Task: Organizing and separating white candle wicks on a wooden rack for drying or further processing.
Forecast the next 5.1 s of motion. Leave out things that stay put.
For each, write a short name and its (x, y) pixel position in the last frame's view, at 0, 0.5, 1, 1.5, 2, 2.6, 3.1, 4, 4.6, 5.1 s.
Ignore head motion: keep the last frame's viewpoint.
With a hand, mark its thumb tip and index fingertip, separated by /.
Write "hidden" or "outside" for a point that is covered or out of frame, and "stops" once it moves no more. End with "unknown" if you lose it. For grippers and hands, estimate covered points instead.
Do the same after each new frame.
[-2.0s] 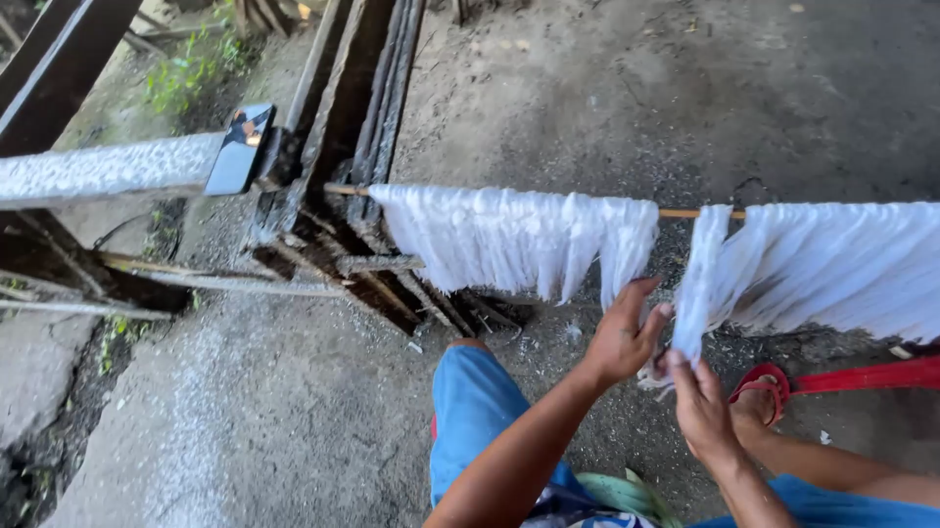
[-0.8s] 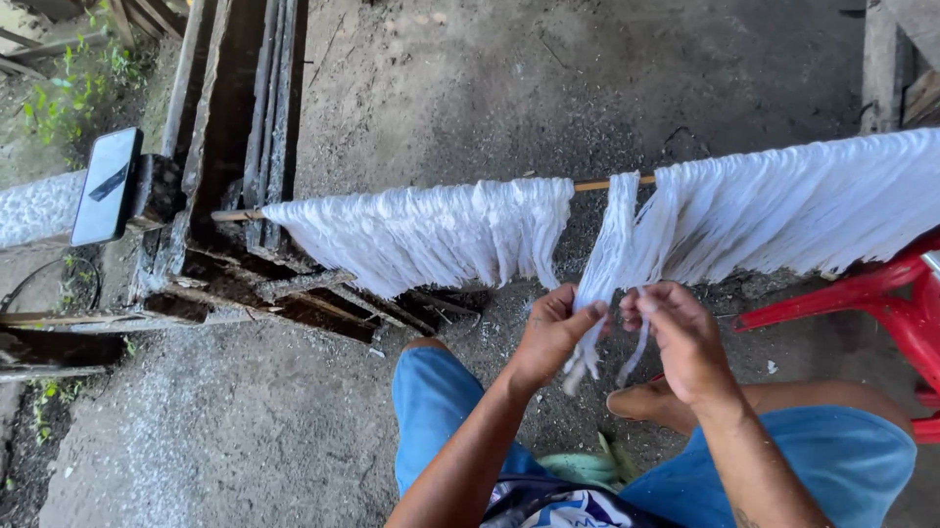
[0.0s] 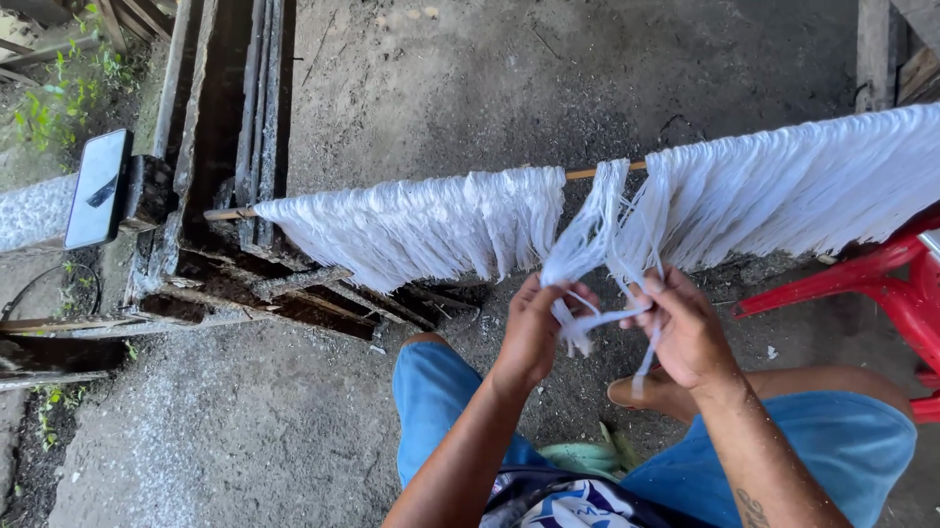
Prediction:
left hand: (569, 281)/(569, 280) (607, 297)/(594, 297) (582, 278)/(582, 284) (573, 280)/(574, 283) (588, 307)/(579, 313) (607, 324)/(605, 330) (610, 267)/(606, 275) (635, 295)/(628, 295) (620, 282)/(617, 286) (607, 304)/(615, 310)
right hand: (653, 283)/(649, 289) (623, 307)/(622, 306) (644, 303)/(639, 312) (617, 295)/(613, 300) (619, 307)/(617, 297) (608, 293)/(606, 296) (612, 289)/(611, 293) (632, 304)/(628, 303) (628, 280)/(626, 280) (652, 260)/(652, 256)

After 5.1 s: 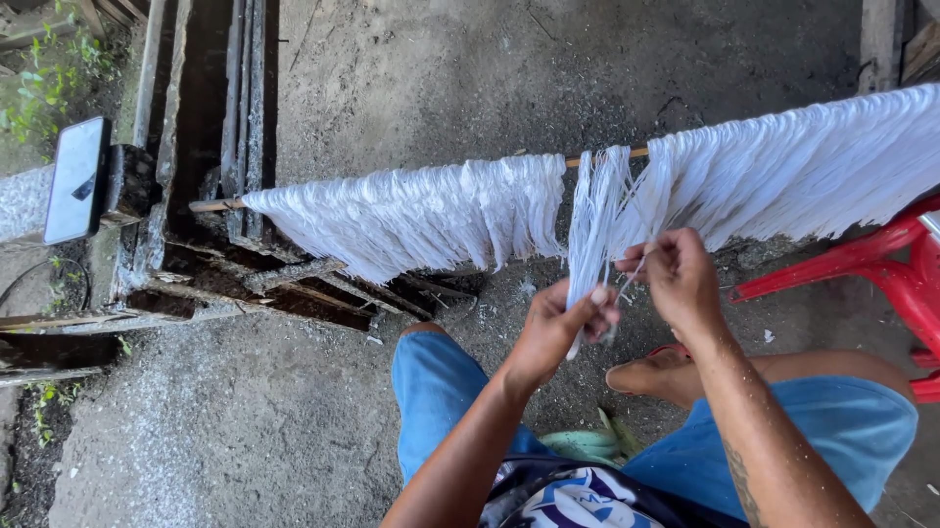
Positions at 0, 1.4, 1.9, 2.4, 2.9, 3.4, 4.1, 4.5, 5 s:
left hand: (607, 293)/(615, 299) (592, 317)/(586, 314) (545, 280)/(548, 287) (580, 299)/(575, 302) (562, 293)/(556, 291) (550, 291)/(551, 299) (552, 314)/(556, 321) (561, 326)/(563, 335) (538, 320)/(543, 325)
right hand: (652, 248)/(652, 243) (597, 280)/(587, 287) (635, 276)/(637, 275) (591, 283)/(587, 278) (610, 277)/(599, 278) (643, 270)/(624, 257) (608, 286)/(602, 287) (614, 289)/(605, 285) (626, 287)/(623, 290)

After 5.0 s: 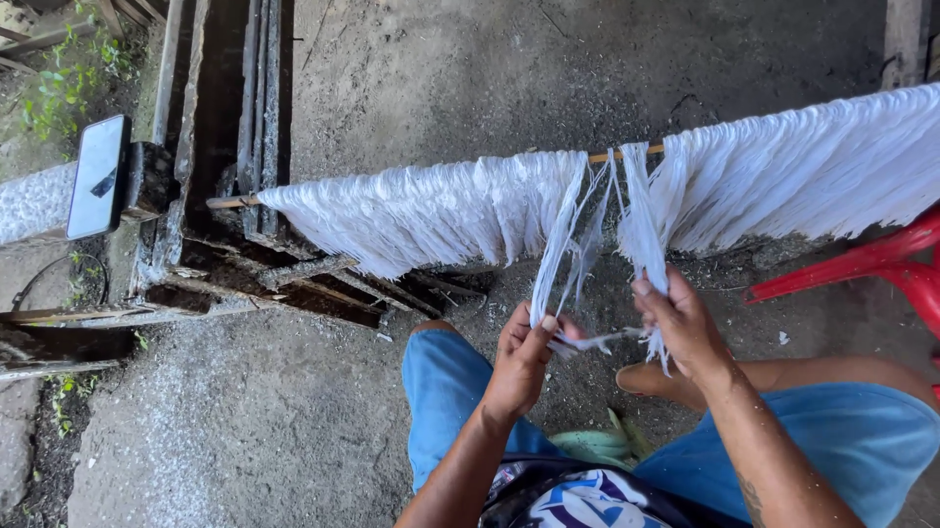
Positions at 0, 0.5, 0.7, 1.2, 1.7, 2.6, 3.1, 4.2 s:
bunch of white candle wicks: (614, 238) (595, 241) (604, 238) (636, 234) (615, 240) (612, 244) (621, 255) hidden
left hand: (552, 317)/(556, 321) (591, 336)/(585, 342) (570, 303)/(568, 301) (544, 313)/(556, 315) (564, 316)/(560, 318) (548, 330)/(555, 340) (604, 383)/(593, 401) (547, 185)/(560, 139)
right hand: (641, 284)/(638, 287) (579, 283)/(586, 293) (584, 279)/(598, 293) (642, 264)/(642, 279) (582, 303)/(585, 301) (580, 295)/(583, 303) (614, 314)/(620, 333) (630, 163)/(628, 157)

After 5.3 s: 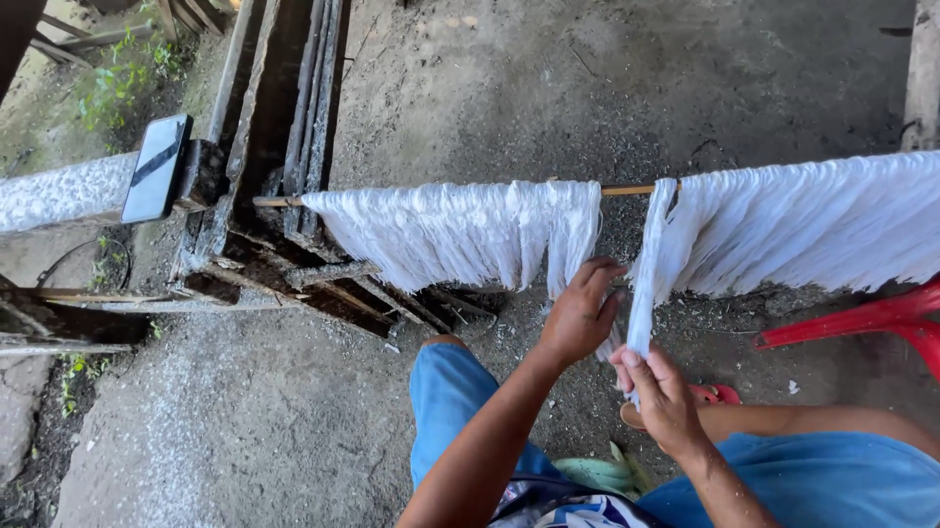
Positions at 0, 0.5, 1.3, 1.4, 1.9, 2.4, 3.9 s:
bunch of white candle wicks: (646, 279) (645, 284) (640, 266) (646, 259) (639, 260) (639, 259) (631, 271)
left hand: (621, 294)/(622, 268) (652, 299)/(654, 299) (626, 314)/(622, 309) (606, 305)/(604, 296) (594, 313)/(596, 304) (617, 293)/(606, 288) (617, 296)/(621, 309)
right hand: (630, 358)/(608, 365) (627, 373)/(602, 364) (651, 299)/(657, 300) (677, 298)/(678, 298) (659, 296)/(639, 292) (627, 300)/(627, 301) (618, 283)/(615, 283)

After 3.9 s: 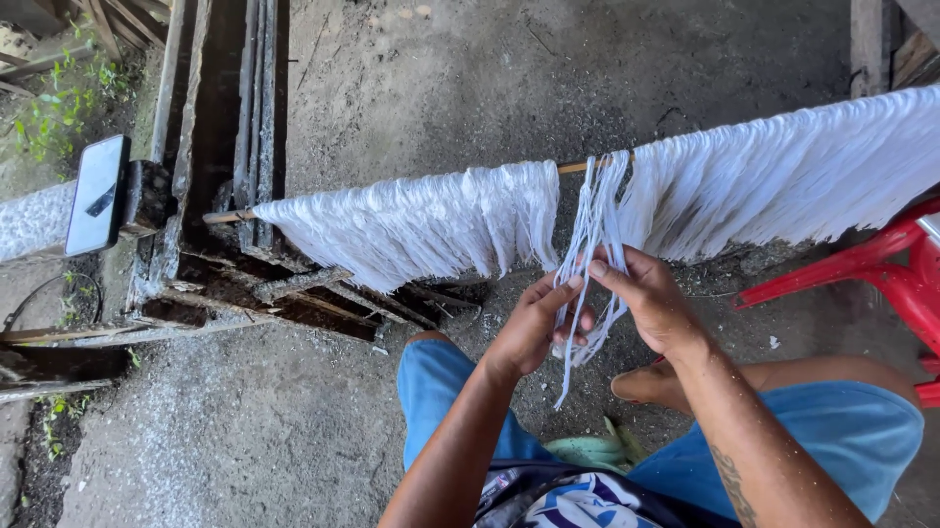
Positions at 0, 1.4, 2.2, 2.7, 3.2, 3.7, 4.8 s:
bunch of white candle wicks: (595, 249) (601, 240) (604, 234) (609, 234) (595, 228) (589, 230) (599, 223)
left hand: (584, 276)/(590, 288) (596, 277)/(596, 285) (596, 279)/(595, 286) (570, 290)/(579, 306) (534, 281)/(538, 284) (561, 294)/(566, 302) (558, 260)/(566, 263)
right hand: (583, 262)/(581, 263) (601, 252)/(601, 257) (604, 284)/(599, 283) (642, 253)/(644, 249) (648, 262)/(638, 264) (593, 242)/(584, 238) (583, 251)/(585, 247)

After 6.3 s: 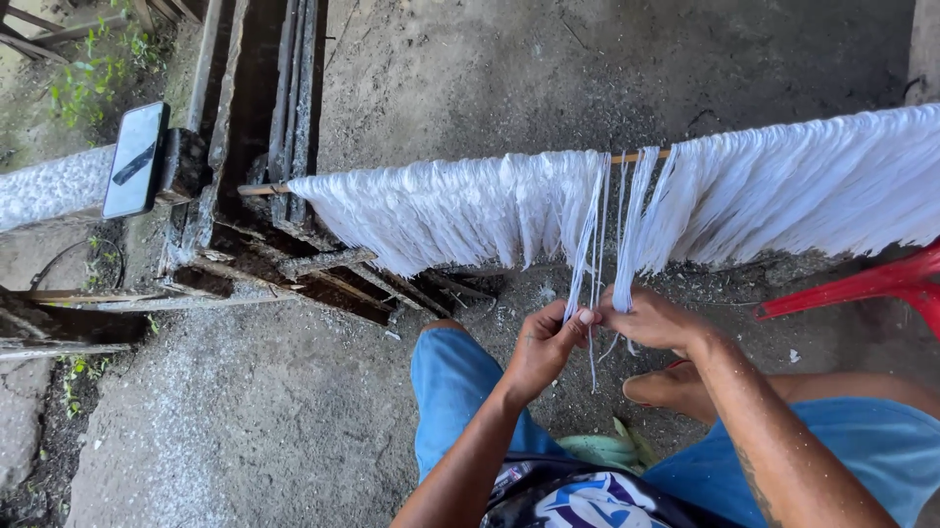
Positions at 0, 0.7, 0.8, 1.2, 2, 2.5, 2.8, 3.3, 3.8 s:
bunch of white candle wicks: (620, 242) (641, 246) (643, 239) (641, 250) (778, 228) hidden hidden hidden hidden
bunch of white candle wicks: hidden hidden hidden hidden hidden hidden (578, 186) (635, 194) (640, 221)
left hand: (593, 310)/(594, 322) (549, 289)/(552, 290) (552, 298)/(554, 297) (540, 292)/(545, 297) (605, 325)/(604, 330) (583, 177)/(584, 143) (559, 185)/(573, 136) (587, 188)/(571, 162) (574, 195)/(570, 160)
right hand: (590, 307)/(589, 334) (628, 280)/(622, 283) (636, 273)/(630, 280) (622, 278)/(610, 283) (823, 256)/(797, 272) (637, 332)/(627, 322) (574, 188)/(581, 162) (616, 174)/(612, 165) (628, 252)/(613, 252)

